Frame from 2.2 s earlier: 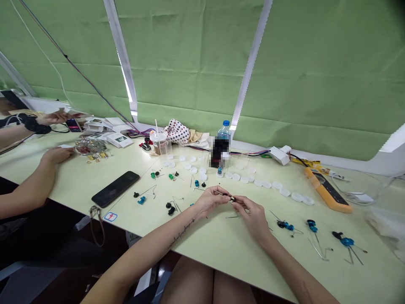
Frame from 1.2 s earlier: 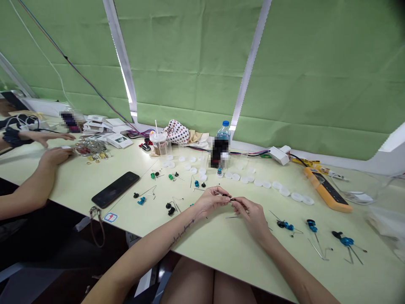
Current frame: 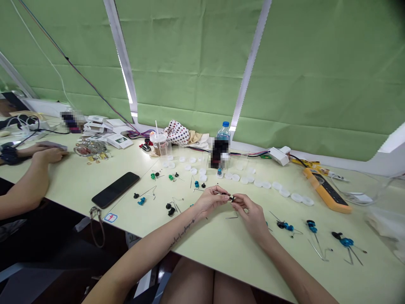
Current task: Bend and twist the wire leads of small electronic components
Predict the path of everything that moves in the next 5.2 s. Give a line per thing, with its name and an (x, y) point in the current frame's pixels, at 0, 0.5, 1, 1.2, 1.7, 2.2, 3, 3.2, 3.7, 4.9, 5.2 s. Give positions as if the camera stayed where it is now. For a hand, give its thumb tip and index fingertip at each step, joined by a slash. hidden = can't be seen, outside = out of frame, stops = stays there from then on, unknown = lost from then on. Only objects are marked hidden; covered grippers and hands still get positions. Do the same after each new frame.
left hand: (228, 199)/(225, 194) (228, 199)/(226, 195) (229, 199)/(226, 195) (229, 200)/(226, 195) (229, 200)/(226, 195) (229, 200)/(226, 195) (229, 199)/(226, 195) (229, 199)/(226, 195) (229, 200)/(226, 195) (229, 200)/(223, 187) (230, 199)/(224, 185)

